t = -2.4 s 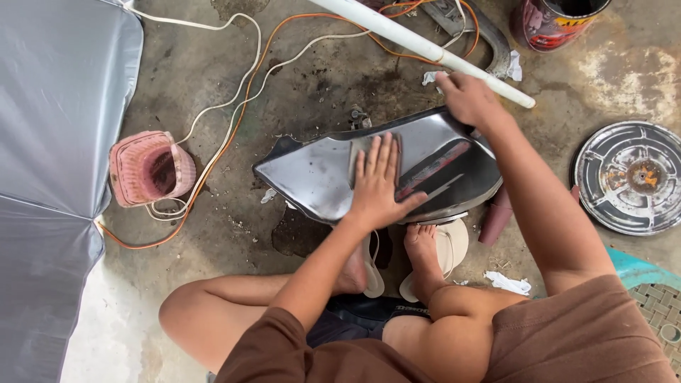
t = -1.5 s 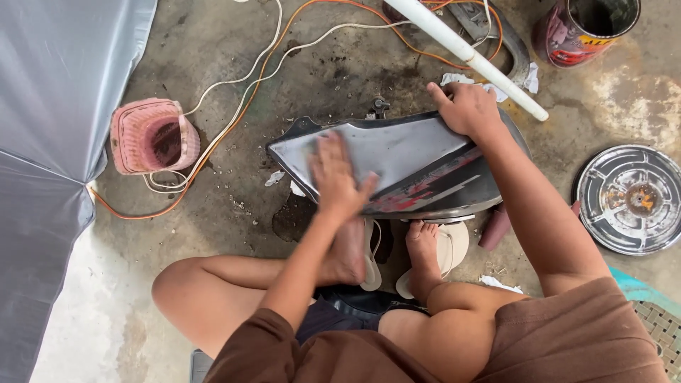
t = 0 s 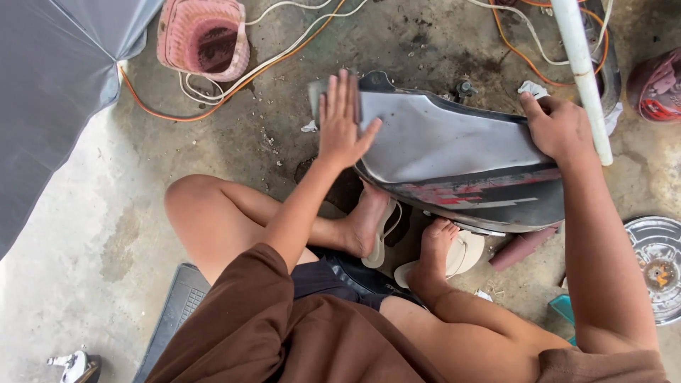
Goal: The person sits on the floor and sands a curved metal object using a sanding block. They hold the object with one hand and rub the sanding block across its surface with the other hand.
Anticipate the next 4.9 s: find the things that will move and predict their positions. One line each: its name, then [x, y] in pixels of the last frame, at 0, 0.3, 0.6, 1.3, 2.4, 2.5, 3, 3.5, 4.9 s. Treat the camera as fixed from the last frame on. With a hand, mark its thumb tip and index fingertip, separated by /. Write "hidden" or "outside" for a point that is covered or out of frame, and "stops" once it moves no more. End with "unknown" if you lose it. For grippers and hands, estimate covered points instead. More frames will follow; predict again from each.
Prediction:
gray sandpaper pad: [334, 103] [389, 166] [336, 98] [346, 102] [362, 130] [345, 103] [370, 126] [418, 142] [458, 158]
left hand: [379, 116]/[349, 75] [418, 215]/[415, 162] [383, 119]/[359, 76] [395, 119]/[364, 78] [410, 164]/[378, 113] [394, 123]/[358, 81] [414, 160]/[387, 107] [454, 184]/[440, 123] [482, 217]/[486, 153]

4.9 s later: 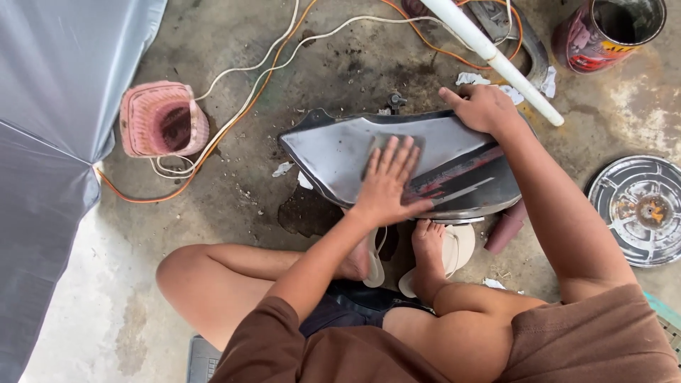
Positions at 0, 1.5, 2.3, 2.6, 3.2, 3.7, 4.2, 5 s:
gray sandpaper pad: [395, 159] [377, 139] [333, 141] [340, 194] [331, 136] [304, 135] [298, 138] [338, 153]
left hand: [432, 207]/[418, 148] [420, 173]/[394, 124] [381, 169]/[351, 125] [384, 231]/[356, 184] [380, 169]/[347, 111] [352, 149]/[315, 116] [348, 148]/[306, 120] [383, 176]/[352, 131]

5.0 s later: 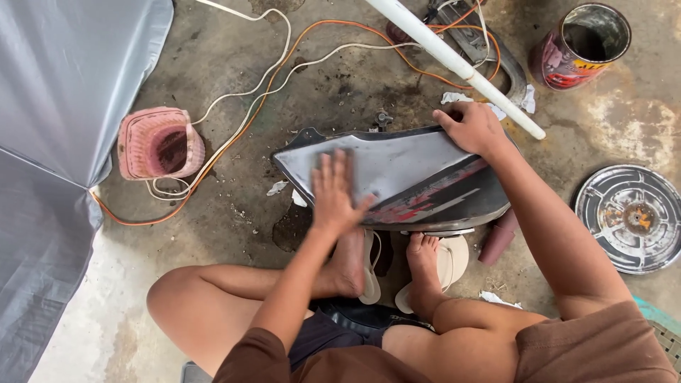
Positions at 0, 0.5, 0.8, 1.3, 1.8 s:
gray sandpaper pad: [333, 173] [354, 181] [324, 167] [326, 169] [345, 171]
left hand: [377, 194]/[347, 153] [393, 208]/[369, 164] [371, 179]/[331, 145] [373, 182]/[335, 147] [389, 188]/[359, 149]

